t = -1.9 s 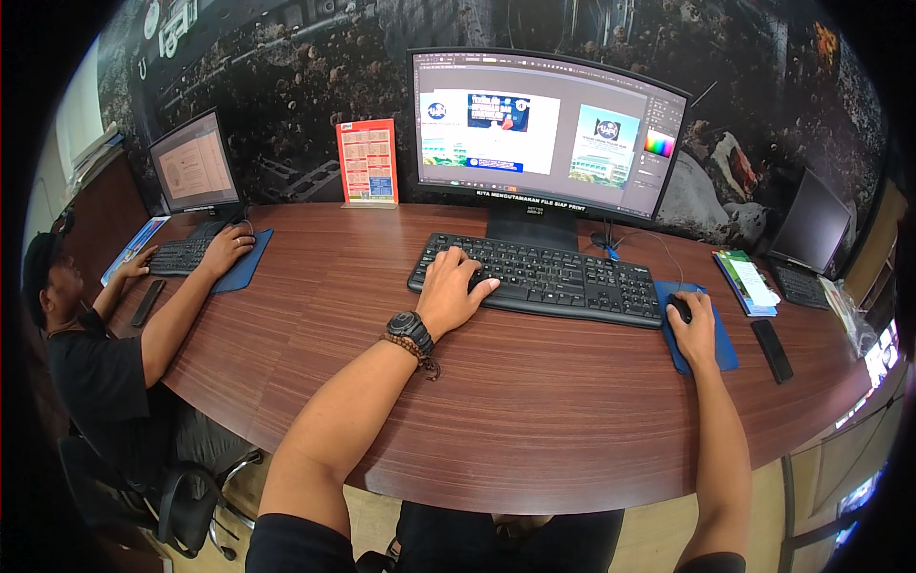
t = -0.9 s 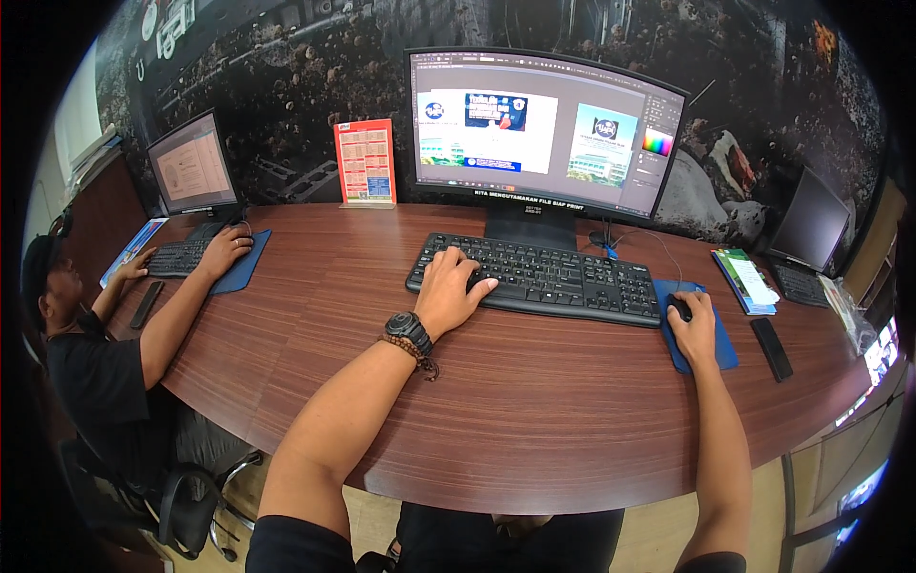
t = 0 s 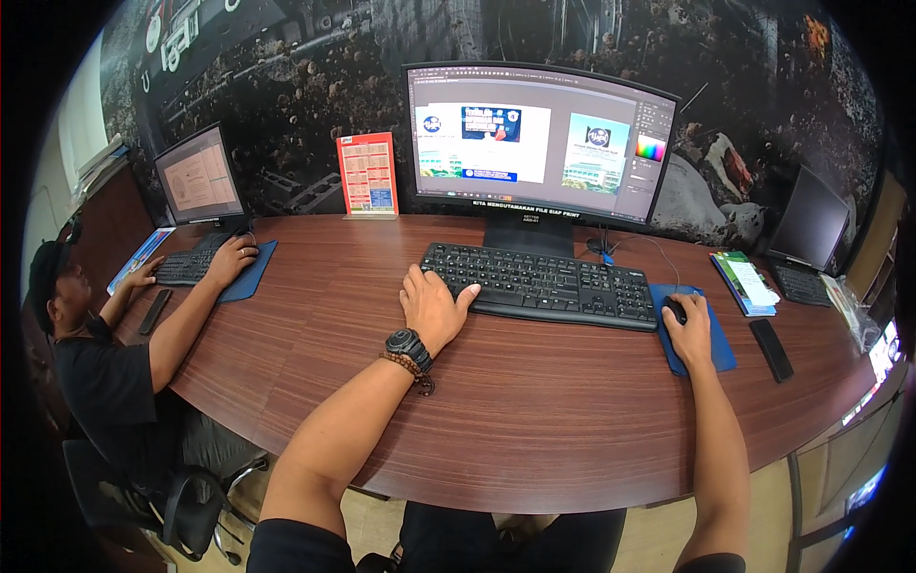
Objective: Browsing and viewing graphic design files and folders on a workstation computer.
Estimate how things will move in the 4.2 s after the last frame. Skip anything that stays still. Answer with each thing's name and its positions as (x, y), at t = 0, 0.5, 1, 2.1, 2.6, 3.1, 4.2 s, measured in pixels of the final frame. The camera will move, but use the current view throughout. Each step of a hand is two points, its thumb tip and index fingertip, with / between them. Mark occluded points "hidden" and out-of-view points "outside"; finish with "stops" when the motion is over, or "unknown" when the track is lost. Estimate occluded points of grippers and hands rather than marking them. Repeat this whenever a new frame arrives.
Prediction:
left hand: (474, 288)/(431, 282) (475, 287)/(430, 282) (476, 288)/(432, 283) (474, 289)/(431, 265) (482, 293)/(449, 276) (483, 293)/(449, 264) (499, 305)/(476, 283)

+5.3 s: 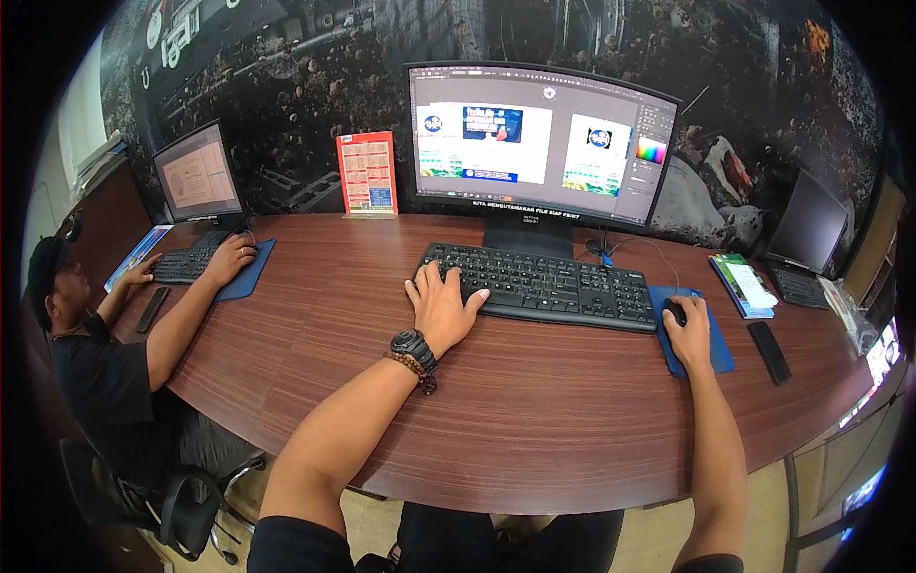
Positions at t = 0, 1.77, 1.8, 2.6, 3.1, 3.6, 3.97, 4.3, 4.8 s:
left hand: (483, 294)/(455, 272) (488, 300)/(461, 277) stops
right hand: (669, 313)/(675, 301) (670, 323)/(673, 309) (670, 323)/(673, 309) (668, 315)/(673, 302) (666, 316)/(672, 302) (667, 314)/(674, 299) (667, 315)/(673, 301) (663, 312)/(668, 297) (596, 294)/(598, 283)

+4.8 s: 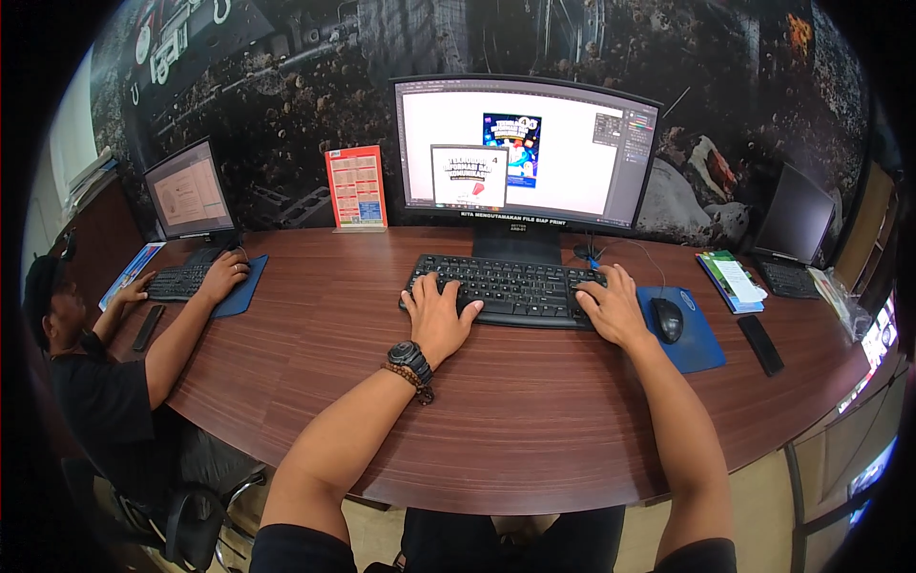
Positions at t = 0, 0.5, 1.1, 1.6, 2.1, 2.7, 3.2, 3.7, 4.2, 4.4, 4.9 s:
right hand: (584, 298)/(586, 286) (652, 312)/(659, 299) (647, 314)/(647, 309) (643, 313)/(646, 310) (654, 312)/(659, 300) stops

